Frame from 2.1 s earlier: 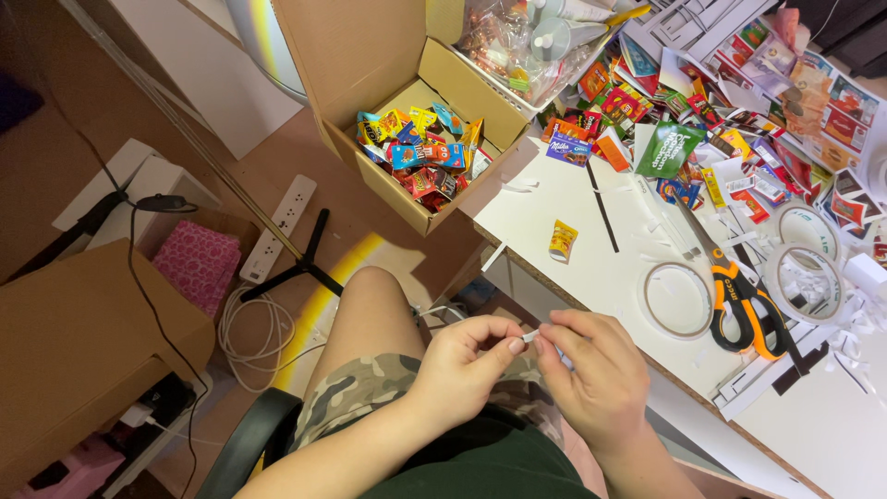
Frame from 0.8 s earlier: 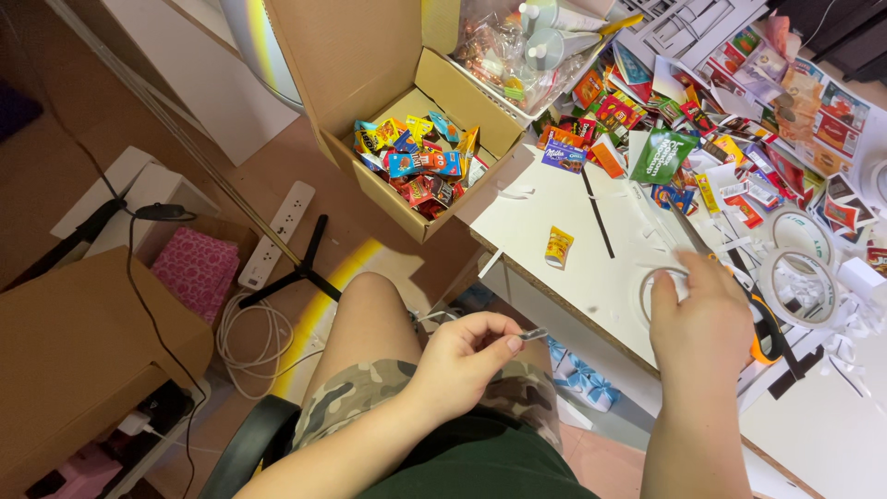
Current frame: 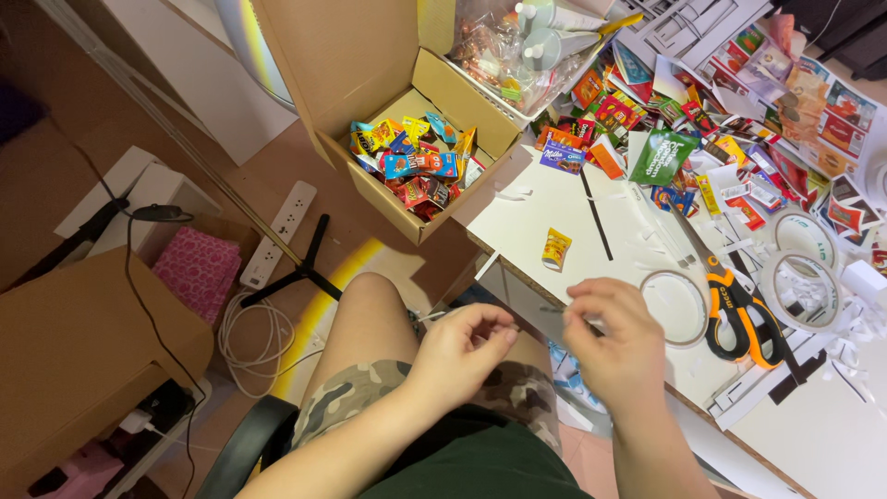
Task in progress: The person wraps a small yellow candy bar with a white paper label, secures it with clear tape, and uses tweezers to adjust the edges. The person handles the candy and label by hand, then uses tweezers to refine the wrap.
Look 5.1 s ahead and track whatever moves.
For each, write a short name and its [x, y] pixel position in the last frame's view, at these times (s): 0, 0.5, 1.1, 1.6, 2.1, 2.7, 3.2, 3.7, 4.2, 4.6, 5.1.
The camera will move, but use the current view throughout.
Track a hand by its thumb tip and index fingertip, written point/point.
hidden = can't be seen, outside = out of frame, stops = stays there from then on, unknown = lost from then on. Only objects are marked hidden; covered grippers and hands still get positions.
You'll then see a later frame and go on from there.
small yellow candy wrapper: [556, 249] [539, 247] [519, 309] [507, 307] [507, 309] [516, 317] [519, 332] [510, 322] [512, 318] [513, 319] [505, 317]
small strip of tape: [553, 309] [526, 267] [532, 322] [531, 333] hidden hidden hidden hidden hidden hidden hidden
left hand: [512, 336]/[513, 331] [510, 302]/[517, 302] [511, 304]/[520, 292] [494, 301]/[510, 291] [496, 305]/[506, 291] [504, 315]/[512, 300] [514, 327]/[527, 312] [499, 311]/[516, 304] [502, 314]/[513, 299] [505, 315]/[510, 299] [494, 306]/[504, 294]
right hand: [565, 315]/[562, 318] [544, 266]/[541, 268] [538, 321]/[539, 325] [548, 335]/[548, 335] [522, 345]/[523, 335] [530, 331]/[538, 315] [533, 349]/[516, 314] [536, 360]/[529, 324] [527, 343]/[530, 338] [533, 333]/[539, 340] [525, 357]/[524, 345]

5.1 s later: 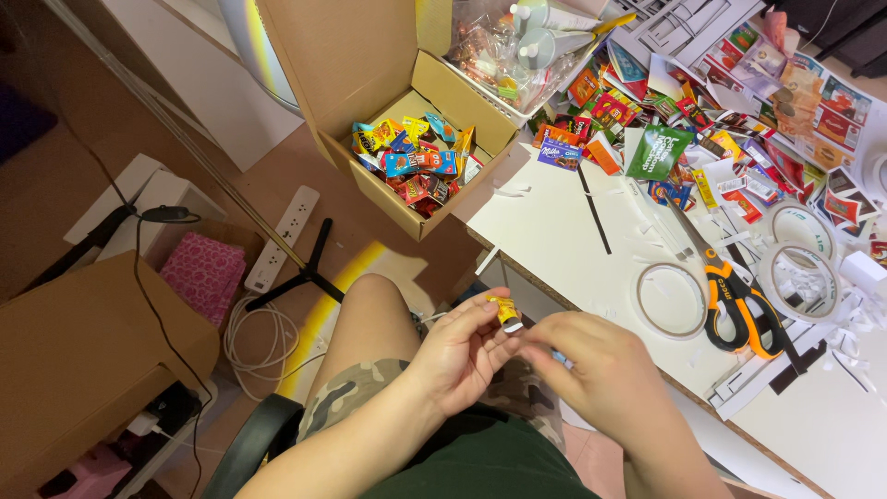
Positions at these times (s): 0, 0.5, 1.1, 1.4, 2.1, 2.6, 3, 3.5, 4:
small yellow candy wrapper: [506, 313] [505, 313] [500, 308] [498, 306] [496, 303] [492, 303] [488, 301] stops
white tweezers: [660, 227] [660, 227] [682, 200] [686, 191] [656, 212] [645, 232] hidden [610, 363] [541, 395]
left hand: [495, 303]/[505, 292] [492, 306]/[506, 296] [488, 306]/[498, 292] [486, 303]/[495, 289] [483, 300]/[492, 286] [479, 301]/[488, 285] [474, 298]/[485, 285] [470, 299]/[477, 283] [472, 301]/[478, 284]
right hand: [526, 352]/[525, 340] [671, 250]/[670, 223] [697, 244]/[707, 212] [692, 228]/[697, 222] [685, 240]/[678, 228] [638, 280]/[652, 211] [631, 294]/[614, 290] [587, 371]/[597, 328] [520, 351]/[524, 338]

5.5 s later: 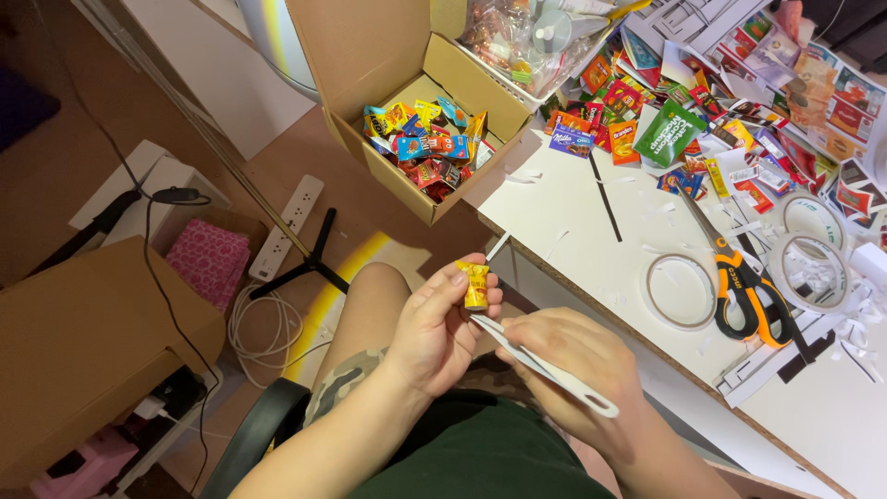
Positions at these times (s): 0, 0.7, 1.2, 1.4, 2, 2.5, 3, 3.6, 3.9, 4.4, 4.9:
small yellow candy wrapper: [474, 286] [483, 288] [492, 292] [489, 291] [497, 295] [492, 293] [494, 296] [501, 309] [504, 314] [500, 305] [494, 304]
white tweezers: [543, 366] [574, 349] [537, 391] [532, 391] [576, 376] [572, 382] [572, 380] [603, 375] [610, 380] [597, 383] [585, 383]
left hand: [467, 277]/[482, 261] [469, 286]/[478, 267] [476, 289]/[481, 271] [476, 287]/[480, 271] [479, 286]/[481, 274] [475, 283]/[480, 274] [478, 287]/[482, 278] [488, 289]/[492, 289] [493, 293]/[499, 293] [487, 288]/[490, 287] [482, 287]/[488, 286]
right hand: [506, 353]/[504, 348] [527, 330]/[545, 316] [507, 352]/[513, 341] [513, 349]/[515, 345] [527, 353]/[539, 336] [528, 354]/[540, 335] [531, 352]/[540, 336] [552, 363]/[549, 351] [560, 367]/[558, 355] [552, 366]/[553, 345] [542, 361]/[545, 343]

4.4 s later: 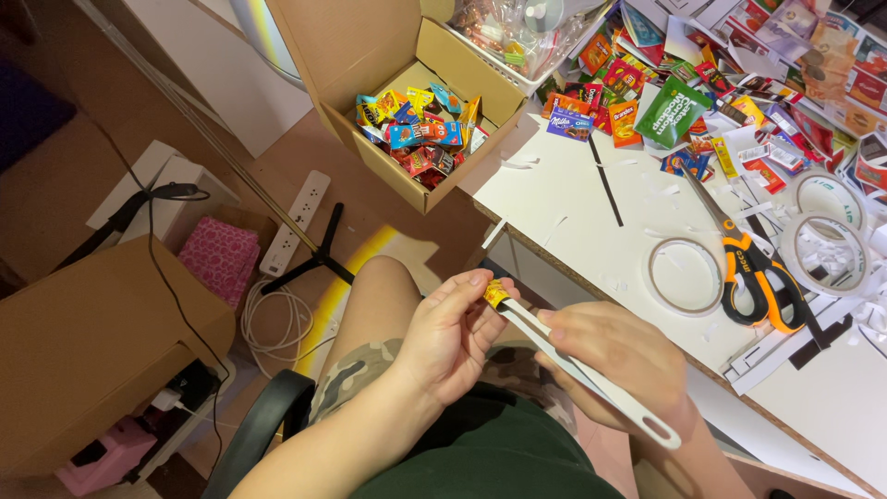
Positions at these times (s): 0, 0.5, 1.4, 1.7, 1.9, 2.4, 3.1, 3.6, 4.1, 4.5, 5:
white tweezers: [589, 373] [577, 372] [555, 369] [615, 364] [668, 348] [580, 399] [575, 396] [587, 397] [564, 409] stops
left hand: [482, 278]/[486, 278] [478, 277]/[484, 276] [487, 281]/[490, 275] [478, 280]/[480, 271] [472, 282]/[478, 277] [472, 284]/[496, 282] [476, 290]/[509, 288] stops
right hand: [544, 355]/[544, 334] [533, 351]/[536, 332] [524, 349]/[513, 332] [548, 372]/[550, 353] [608, 348]/[626, 321] [531, 368]/[535, 356] [521, 372]/[520, 351] [530, 374]/[529, 358] [515, 369]/[512, 356] [514, 373]/[508, 358] [516, 374]/[516, 359]

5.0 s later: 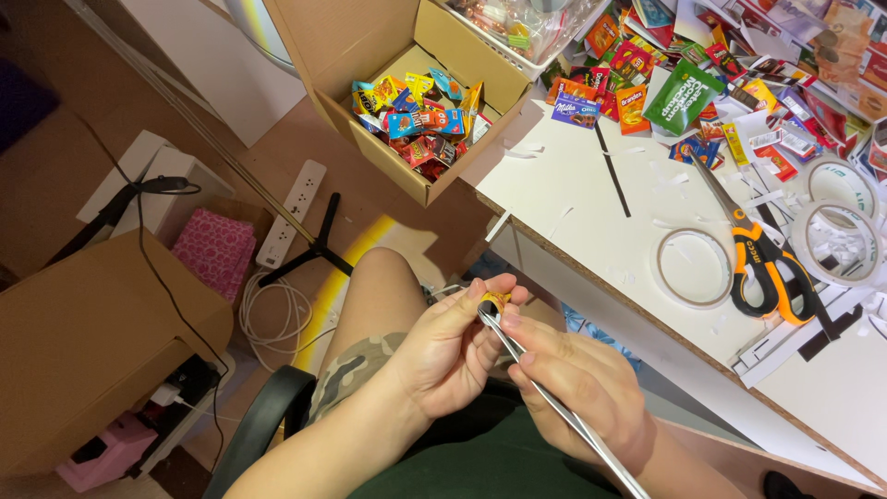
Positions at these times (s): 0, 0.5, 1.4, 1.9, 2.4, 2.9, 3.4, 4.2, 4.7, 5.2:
small yellow candy wrapper: [492, 304] [492, 307] [492, 306] [498, 307] [500, 306] [491, 301] [495, 300] [486, 297] [483, 288] [488, 289]
white tweezers: [565, 410] [579, 414] [587, 414] [585, 411] [575, 406] [596, 413] [599, 400] [608, 392] [719, 202] [686, 176]
left hand: [479, 284]/[509, 285] [481, 286]/[508, 284] [482, 284]/[508, 282] [487, 287]/[511, 283] [491, 292]/[515, 283] [481, 284]/[501, 276] [479, 285]/[492, 274] [483, 292]/[481, 270] [464, 280]/[470, 258] [485, 291]/[482, 257]
right hand: [521, 373]/[521, 358] [525, 379]/[533, 367] [536, 374]/[539, 364] [530, 375]/[536, 361] [531, 373]/[536, 357] [553, 380]/[560, 370] [540, 367]/[551, 352] [550, 354]/[558, 349] [700, 210]/[748, 214] [697, 207]/[703, 193]

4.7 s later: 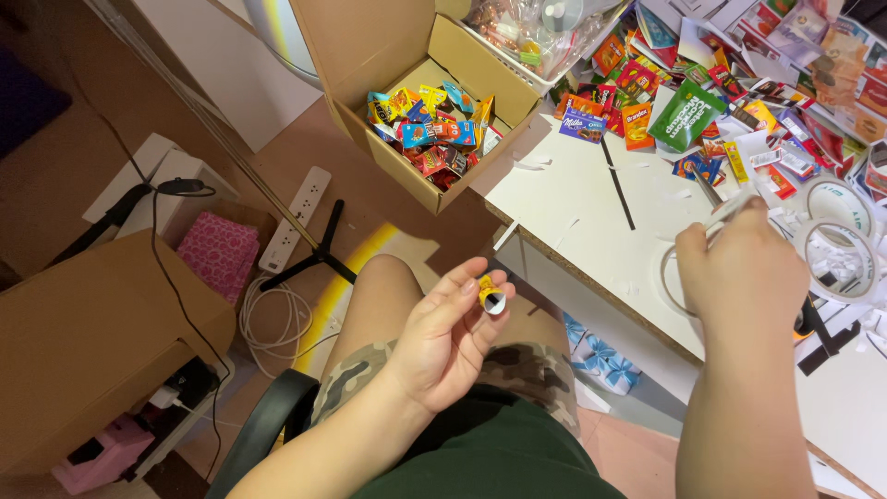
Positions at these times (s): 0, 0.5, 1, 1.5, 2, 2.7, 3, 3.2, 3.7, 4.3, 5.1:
small yellow candy wrapper: [491, 295] [495, 297] [514, 316] [534, 337] [520, 313] [531, 324] [526, 335] [524, 338] [511, 347] [525, 369] [509, 382]
white tweezers: [721, 218] [689, 192] [701, 210] stops
left hand: [472, 287]/[478, 266] [493, 299]/[490, 265] [513, 317]/[503, 276] [512, 324]/[502, 283] [502, 320]/[499, 294] [523, 329]/[529, 316] [520, 324]/[523, 321] [519, 323]/[519, 324] [510, 322]/[502, 331] [514, 351]/[525, 376] [512, 376]/[525, 391]
right hand: [702, 225]/[748, 230] [699, 223]/[705, 209] [508, 345]/[517, 301] [522, 342]/[527, 320] [542, 336]/[553, 283] [536, 335]/[536, 308] [532, 333]/[536, 318] [530, 330]/[529, 319] [521, 327]/[522, 336] [532, 340]/[529, 351] [524, 357]/[521, 376]

